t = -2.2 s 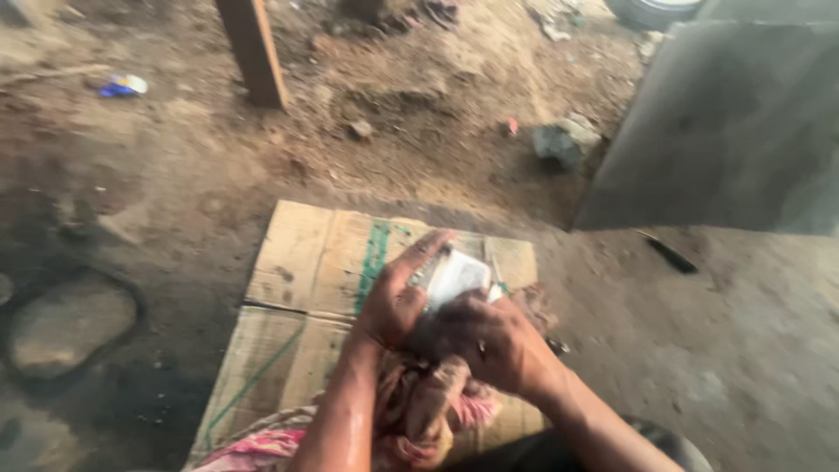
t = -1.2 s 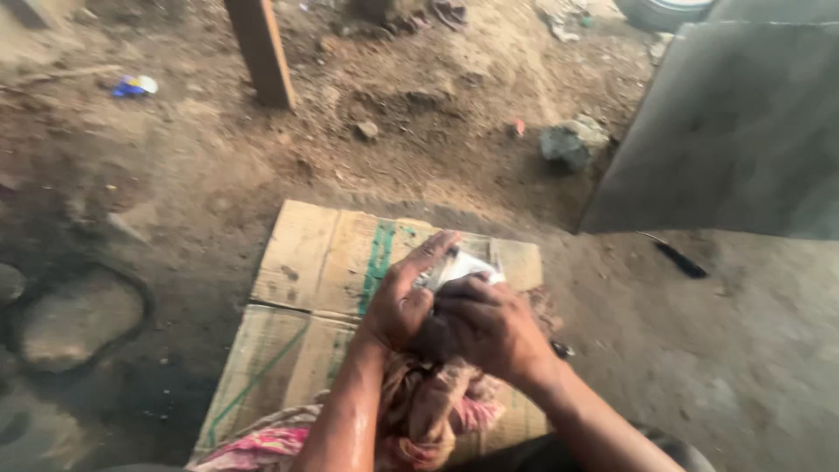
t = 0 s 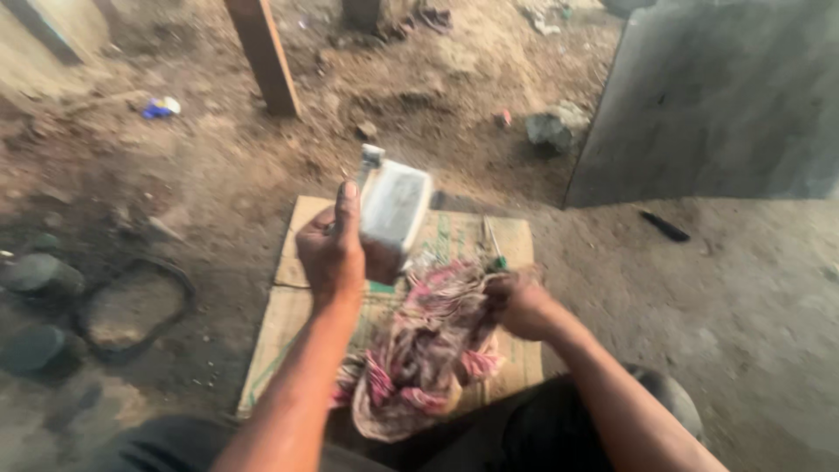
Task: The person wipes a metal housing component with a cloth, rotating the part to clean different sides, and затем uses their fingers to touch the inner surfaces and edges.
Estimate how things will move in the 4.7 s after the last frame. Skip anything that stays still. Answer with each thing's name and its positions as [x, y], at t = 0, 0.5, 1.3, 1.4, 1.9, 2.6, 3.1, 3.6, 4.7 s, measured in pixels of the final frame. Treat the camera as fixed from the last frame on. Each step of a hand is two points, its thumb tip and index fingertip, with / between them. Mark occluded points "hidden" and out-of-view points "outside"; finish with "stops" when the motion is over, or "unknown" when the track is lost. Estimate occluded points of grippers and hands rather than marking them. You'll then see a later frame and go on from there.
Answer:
silver metal housing: [391, 216] [400, 254] [360, 224] [364, 219] [411, 252] [406, 245] stops
pink and beige cloth: [426, 347] [447, 334] [402, 344] [415, 331] [417, 316] stops
left hand: [345, 192]/[359, 236] [426, 269]/[414, 293] [316, 220]/[332, 243] [324, 216]/[336, 241] [379, 232]/[378, 255] [369, 227]/[374, 249] [375, 230]/[378, 252] stops
right hand: [484, 312]/[481, 295] [464, 250]/[473, 230] [401, 402]/[390, 393] [445, 374]/[423, 346] [441, 249]/[430, 247] [412, 286]/[407, 270] [410, 270]/[410, 255] [412, 272]/[409, 253] [425, 286]/[427, 249]

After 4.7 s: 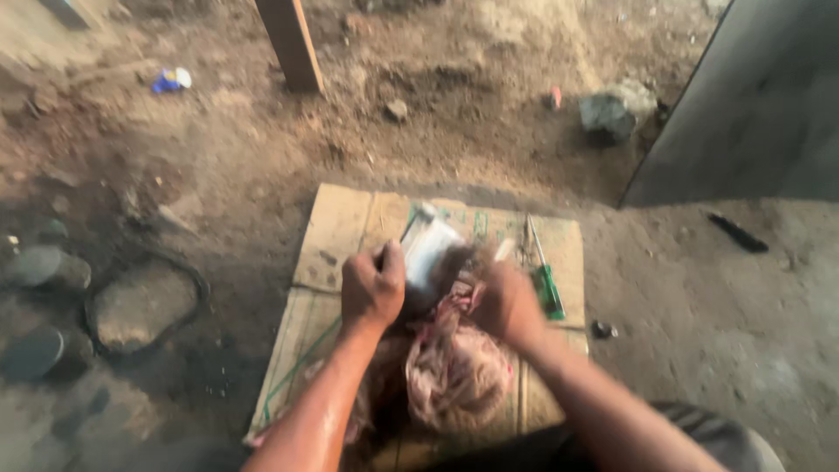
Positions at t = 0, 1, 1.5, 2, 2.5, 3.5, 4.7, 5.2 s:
left hand: [396, 244]/[396, 274] [394, 240]/[394, 269] [398, 239]/[395, 268] [405, 245]/[403, 274] [406, 253]/[406, 280] stops
right hand: [446, 305]/[449, 265] [453, 272]/[474, 233] [450, 288]/[457, 246] [443, 285]/[433, 270] [449, 255]/[452, 247] [461, 279]/[457, 265] [455, 273]/[451, 259] [446, 303]/[440, 279]

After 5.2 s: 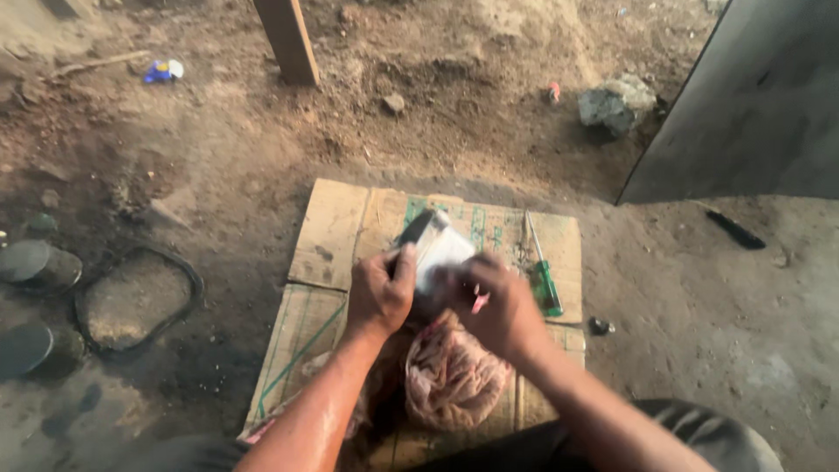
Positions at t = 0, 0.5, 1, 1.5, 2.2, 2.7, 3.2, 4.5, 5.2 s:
silver metal housing: [434, 260] [434, 253] [432, 248] [426, 244] [436, 254] [436, 254] [439, 250] [432, 264] [433, 259]
left hand: [412, 249]/[405, 280] [420, 269]/[414, 281] [402, 257]/[412, 274] [405, 259]/[409, 282] [404, 254]/[404, 282] [403, 255]/[403, 286] [395, 250]/[414, 261] [394, 256]/[412, 265] [398, 256]/[410, 261]
right hand: [448, 300]/[442, 275] [443, 286]/[433, 273] [433, 274]/[420, 260] [427, 271]/[425, 257] [443, 277]/[440, 261] [431, 284]/[422, 272] [430, 276]/[422, 265] [453, 261]/[442, 252] [450, 265]/[442, 258]

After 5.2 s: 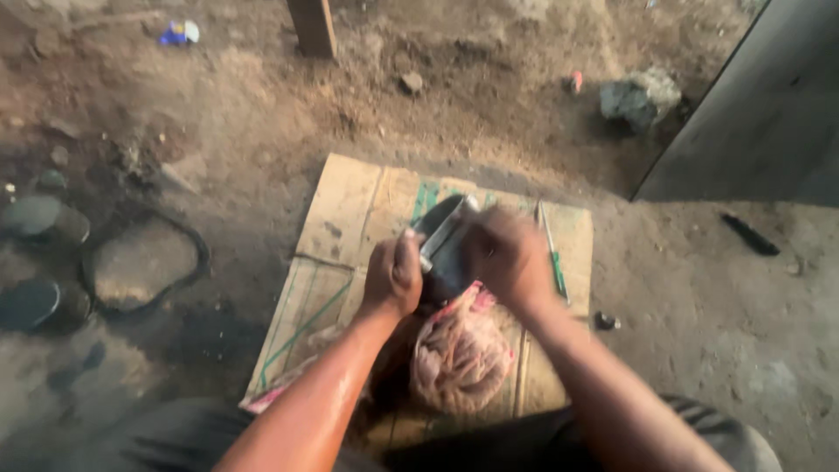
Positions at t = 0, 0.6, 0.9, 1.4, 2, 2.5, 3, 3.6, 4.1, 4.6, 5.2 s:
silver metal housing: [446, 246] [451, 238] [454, 238] [456, 234] [449, 251] [445, 247] [445, 248] [449, 242] [448, 247] [422, 239] [434, 232]
pink and beige cloth: [450, 358] [450, 358] [450, 358] [450, 358] [450, 358] [450, 358] [450, 358] [450, 358] [450, 358] [450, 358] [482, 363]
left hand: [412, 241]/[422, 247] [408, 235]/[423, 242] [410, 233]/[424, 246] [411, 234]/[424, 251] [413, 245]/[421, 249] [411, 237]/[422, 253] [411, 237]/[424, 252] [413, 238]/[427, 257] [415, 243]/[424, 256] [352, 187]/[379, 215] [458, 230]/[440, 261]
right hand: [464, 253]/[457, 245] [464, 256]/[454, 240] [457, 263]/[446, 253] [452, 260]/[440, 246] [473, 243]/[471, 230] [466, 247]/[460, 238] [467, 249]/[461, 245] [460, 256]/[457, 252] [468, 264]/[468, 265] [524, 246]/[525, 234] [493, 267]/[494, 236]

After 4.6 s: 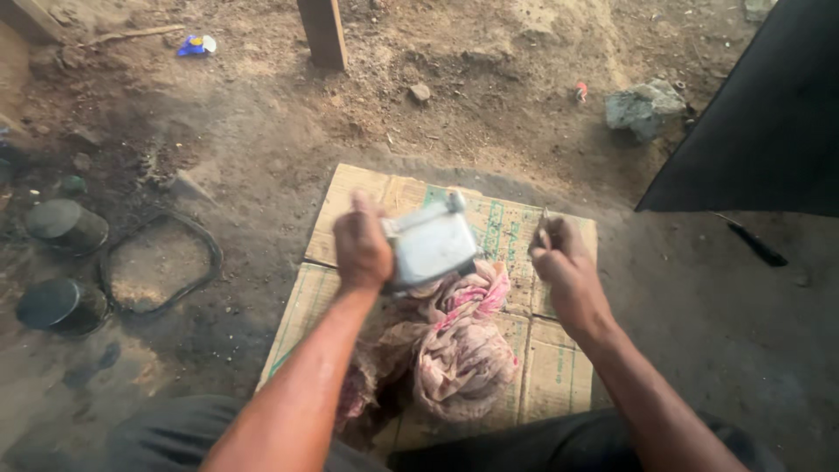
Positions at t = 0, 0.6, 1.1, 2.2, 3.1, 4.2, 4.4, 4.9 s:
silver metal housing: [430, 244] [438, 235] [471, 244] [455, 255] [458, 266] stops
pink and beige cloth: [448, 354] [477, 355] [453, 366] [458, 377] stops
left hand: [364, 194]/[390, 221] [461, 232]/[445, 263] [417, 214]/[427, 249] [383, 200]/[406, 249] [406, 215]/[422, 261] [410, 218]/[421, 264] [413, 215]/[425, 261] [418, 218]/[428, 266]
right hand: [530, 251]/[531, 240] [497, 270]/[497, 239] [471, 284]/[461, 267] [570, 240]/[559, 226] [506, 256]/[480, 249] [481, 262]/[474, 262] [471, 269]/[450, 262] [475, 276]/[459, 263]

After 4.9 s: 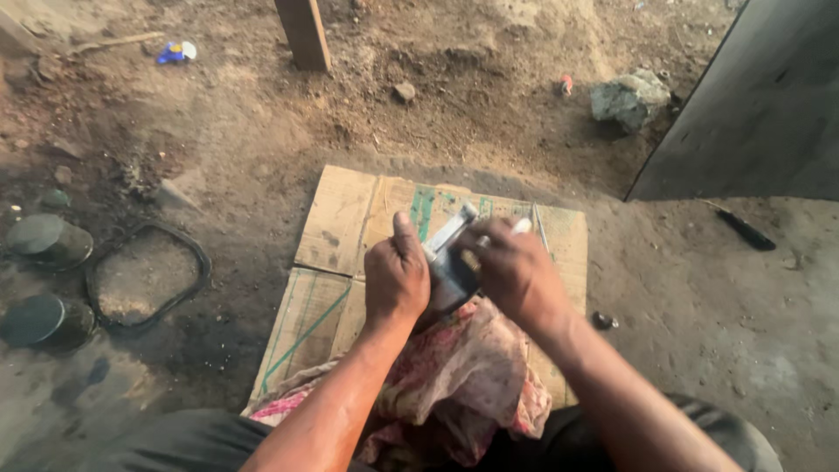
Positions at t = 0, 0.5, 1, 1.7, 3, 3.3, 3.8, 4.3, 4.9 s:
silver metal housing: [448, 262] [448, 262] [446, 261] [450, 256] [441, 256] [433, 251] [425, 259] [431, 253] [398, 218]
left hand: [405, 215]/[417, 264] [406, 216]/[420, 264] [403, 214]/[416, 260] [400, 212]/[413, 258] [373, 208]/[392, 253] [365, 202]/[386, 244] [363, 201]/[373, 226] [361, 203]/[385, 259] [295, 181]/[327, 196]
right hand: [466, 273]/[450, 260] [459, 267]/[448, 251] [472, 265]/[451, 243] [472, 268]/[447, 267] [474, 285]/[449, 282] [465, 291]/[445, 290] [454, 310]/[442, 297] [495, 226]/[488, 210] [530, 229]/[518, 245]

